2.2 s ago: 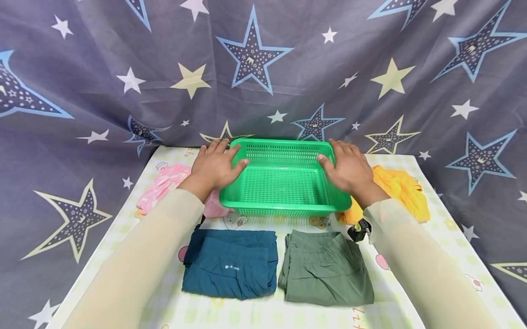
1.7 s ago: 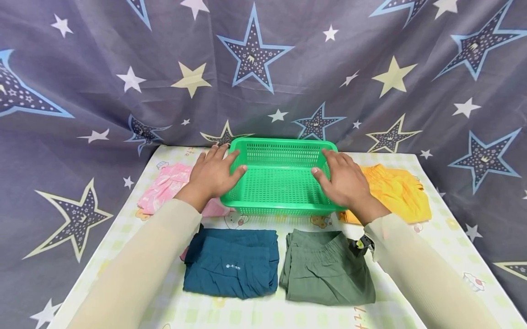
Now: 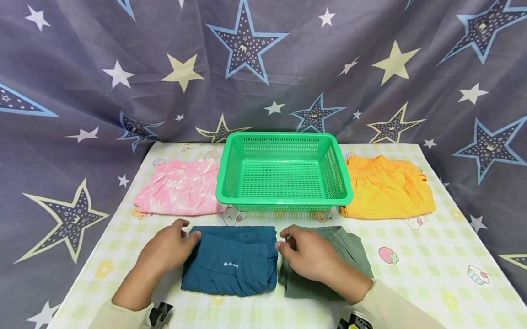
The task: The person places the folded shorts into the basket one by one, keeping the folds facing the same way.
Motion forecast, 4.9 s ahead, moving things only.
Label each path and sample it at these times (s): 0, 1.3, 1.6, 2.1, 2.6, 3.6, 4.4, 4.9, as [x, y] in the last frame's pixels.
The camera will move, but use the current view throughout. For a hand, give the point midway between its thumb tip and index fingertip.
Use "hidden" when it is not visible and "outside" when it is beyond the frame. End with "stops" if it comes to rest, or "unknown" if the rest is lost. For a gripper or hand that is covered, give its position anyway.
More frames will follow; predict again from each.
folded dark teal shorts: [231, 260] [231, 260] [231, 261] [231, 261] [233, 257] [242, 239] [257, 219] [267, 204]
left hand: [189, 226] [189, 245] [188, 250] [191, 248] [192, 246] [198, 226] [213, 210] [223, 197]
right hand: [272, 238] [260, 257] [261, 258] [258, 257] [260, 249] [274, 224] [288, 206] [297, 190]

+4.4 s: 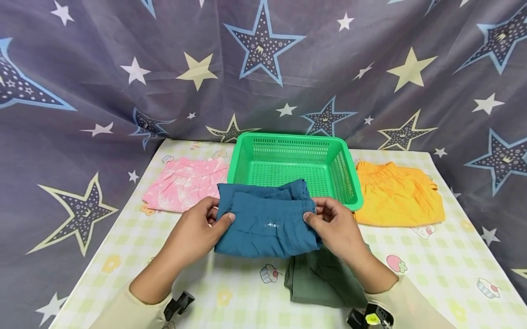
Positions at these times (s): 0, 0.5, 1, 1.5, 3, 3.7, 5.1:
folded dark teal shorts: [268, 220] [278, 206] [286, 184] [286, 173] [292, 182] stops
left hand: [224, 210] [234, 197] [243, 171] [246, 161] [260, 177] [257, 175] [274, 210]
right hand: [299, 209] [308, 193] [315, 173] [315, 162] [313, 179] [316, 179] [330, 186]

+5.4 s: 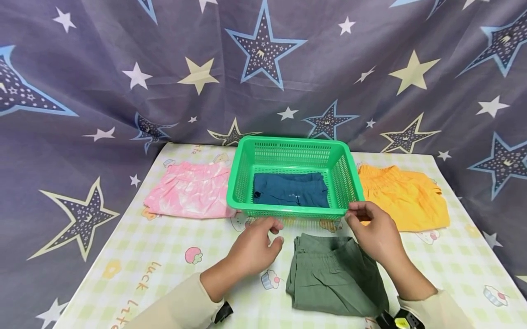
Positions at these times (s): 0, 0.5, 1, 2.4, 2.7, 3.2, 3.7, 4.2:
folded olive green shorts: [333, 275] [333, 275] [333, 275] [330, 273] [325, 271] [319, 270] [307, 267] [301, 264]
left hand: [275, 232] [281, 251] [286, 259] [286, 264] [287, 261] [288, 251] [275, 242] [263, 256]
right hand: [341, 209] [346, 235] [354, 245] [348, 268] [342, 266] [333, 262] [327, 258] [324, 258]

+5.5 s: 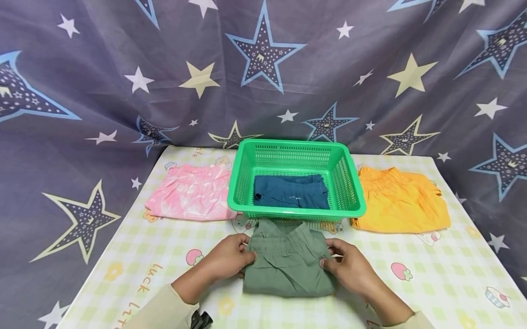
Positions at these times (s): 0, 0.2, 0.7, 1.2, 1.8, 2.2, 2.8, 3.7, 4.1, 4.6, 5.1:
folded olive green shorts: [288, 260] [290, 259] [296, 258] [298, 240] [295, 218] [294, 205] [293, 191] [292, 182] [293, 184] stops
left hand: [249, 250] [248, 248] [242, 251] [251, 226] [247, 207] [249, 195] [255, 185] [259, 178] [263, 182] [261, 186] [259, 181]
right hand: [313, 251] [316, 249] [325, 246] [328, 232] [324, 210] [325, 198] [318, 185] [311, 176] stops

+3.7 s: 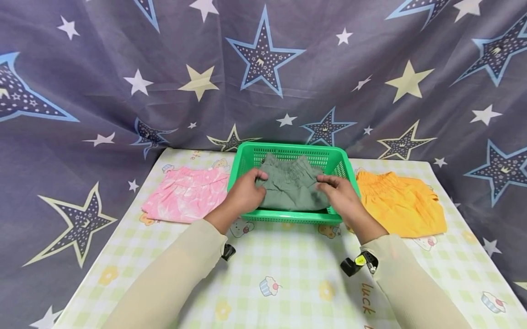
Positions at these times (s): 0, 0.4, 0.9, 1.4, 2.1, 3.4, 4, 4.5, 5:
folded pink tie-dye shorts: [188, 196] [188, 196] [188, 196] [188, 196] [188, 196] [188, 212] [193, 237] [197, 247] [203, 256]
left hand: [258, 182] [261, 186] [260, 189] [258, 185] [198, 174] [211, 226] [217, 252] [222, 264] [232, 279]
right hand: [309, 180] [307, 181] [308, 184] [308, 183] [313, 185] [249, 238] [246, 243] [240, 255] [248, 265]

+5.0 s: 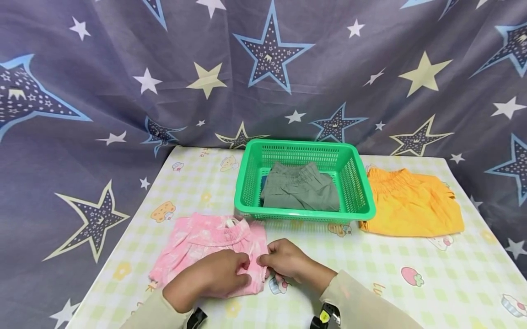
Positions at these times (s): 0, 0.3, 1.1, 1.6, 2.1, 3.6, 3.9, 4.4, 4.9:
folded pink tie-dye shorts: [212, 253] [222, 257] [250, 265] [265, 268] [288, 267] [294, 267] stops
left hand: [241, 276] [251, 282] [238, 254] [221, 247] [240, 251] [247, 256] [245, 254] stops
right hand: [257, 262] [266, 262] [274, 261] [295, 261] [317, 254] [328, 257] [328, 256] [333, 253] [335, 252]

